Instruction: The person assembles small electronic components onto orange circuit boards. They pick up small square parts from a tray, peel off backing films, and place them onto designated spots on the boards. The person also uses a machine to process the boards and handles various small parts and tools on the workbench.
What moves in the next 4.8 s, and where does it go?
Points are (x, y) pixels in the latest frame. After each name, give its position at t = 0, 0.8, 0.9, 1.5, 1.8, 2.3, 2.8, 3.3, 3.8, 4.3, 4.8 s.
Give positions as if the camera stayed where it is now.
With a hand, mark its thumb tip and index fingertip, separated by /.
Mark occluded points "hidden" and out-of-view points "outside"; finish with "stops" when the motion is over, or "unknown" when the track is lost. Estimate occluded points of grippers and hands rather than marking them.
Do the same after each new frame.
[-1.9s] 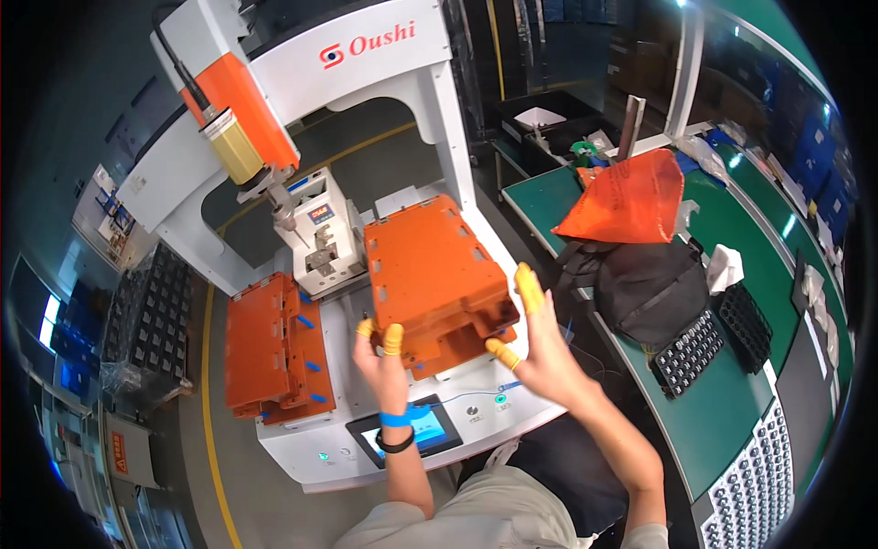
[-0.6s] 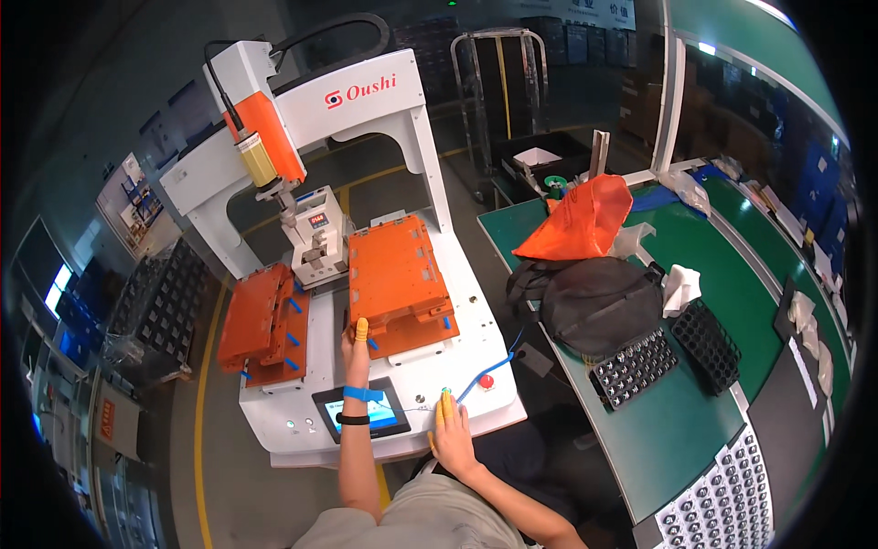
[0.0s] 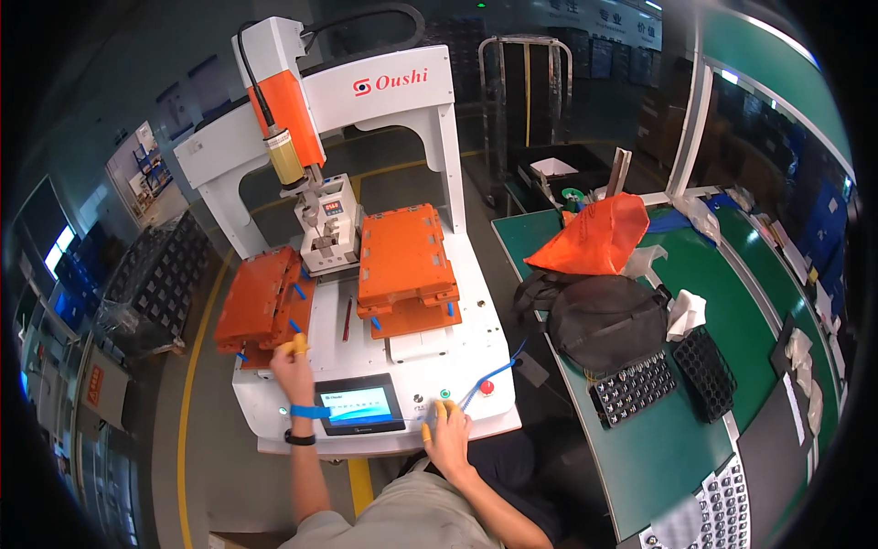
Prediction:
orange hinged fixture: (258, 299) (256, 296) (255, 294) (250, 296) (319, 342) (561, 481) (613, 485) (647, 484) (671, 465) (674, 461) (701, 440)
left hand: (301, 340)/(302, 341) (226, 318)/(243, 334) (220, 317)/(238, 330) (222, 328)/(224, 310) (281, 364)/(304, 340) (481, 409)/(521, 413) (527, 458)/(542, 451) (575, 484)/(579, 461) (596, 479)/(602, 454) (593, 485)/(605, 460) (593, 487)/(604, 462)
right hand: (424, 427)/(436, 404) (397, 436)/(407, 414) (393, 437)/(402, 414) (389, 426)/(403, 398) (400, 431)/(410, 406) (484, 494)/(504, 489) (576, 528)/(585, 510) (630, 529)/(623, 510) (596, 506)/(645, 502) (624, 510)/(655, 488) (778, 419)/(796, 413)

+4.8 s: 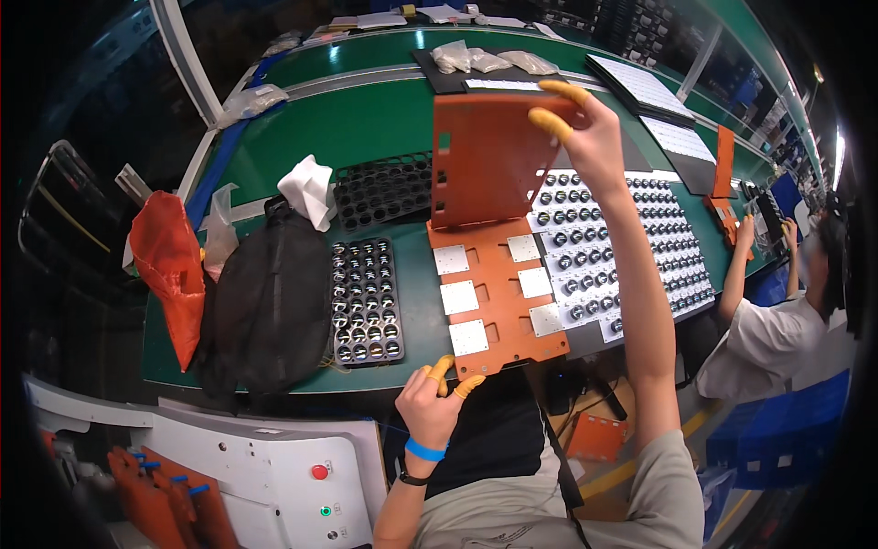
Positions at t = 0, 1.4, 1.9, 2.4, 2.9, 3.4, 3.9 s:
orange hinged fixture: (491, 261) (485, 256) (479, 251) (477, 250) (472, 249) stops
small white square board with lens: (523, 247) (517, 240) (471, 291) (462, 308) stops
small white square board with lens: (534, 281) (534, 281) (516, 293) (499, 303) (584, 306) (605, 333) (603, 331)
left hand: (480, 379)/(451, 361) (461, 376)/(434, 355) (463, 375)/(434, 354) (461, 378)/(431, 356) (456, 376)/(426, 355) stops
right hand: (535, 118)/(545, 90) (522, 237)/(535, 236) (488, 304)/(489, 296) (498, 310)/(514, 291) (589, 316)/(591, 301) (609, 342)/(610, 328) (598, 343)/(602, 317)

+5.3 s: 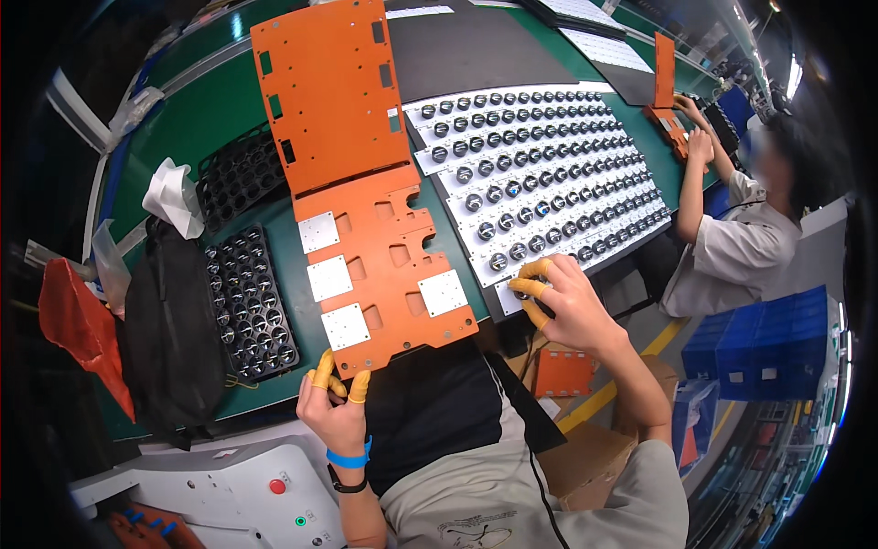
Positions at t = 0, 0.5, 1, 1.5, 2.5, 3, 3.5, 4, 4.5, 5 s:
left hand: (368, 368)/(331, 352) (368, 370)/(331, 353) (368, 369)/(330, 351) (358, 372)/(327, 354) (424, 385)/(417, 380) (412, 382)/(407, 377) (417, 380)/(411, 377) (415, 381)/(405, 379) (419, 375)/(411, 380) (419, 373)/(411, 373)
right hand: (535, 301)/(519, 288) (535, 301)/(518, 285) (536, 299)/(521, 283) (521, 307)/(516, 278) (510, 314)/(521, 304) (576, 306)/(584, 292) (591, 298)/(603, 279) (528, 418)/(546, 408) (509, 400)/(522, 395) (510, 399)/(523, 392)

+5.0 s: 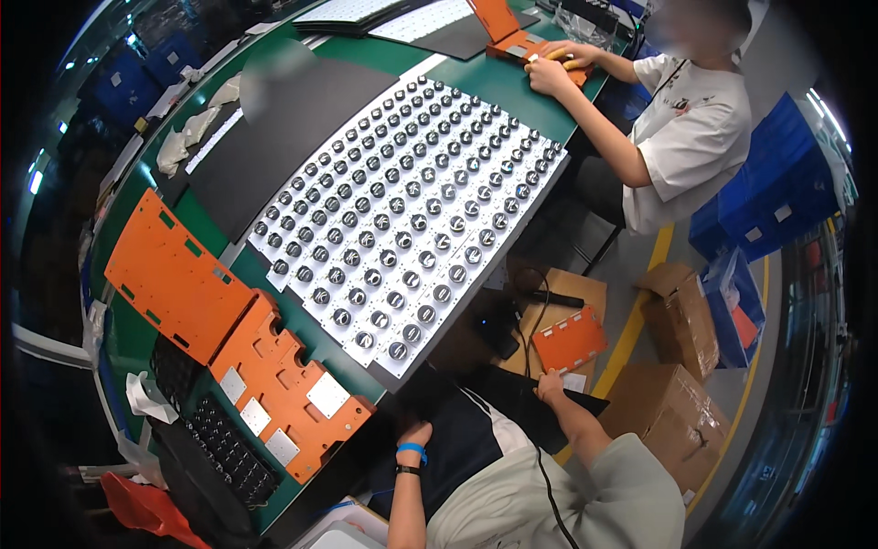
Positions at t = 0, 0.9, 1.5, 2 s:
left hand: (423, 420)/(419, 422) (457, 428)/(422, 389) (444, 410)/(423, 405) (442, 415)/(435, 409)

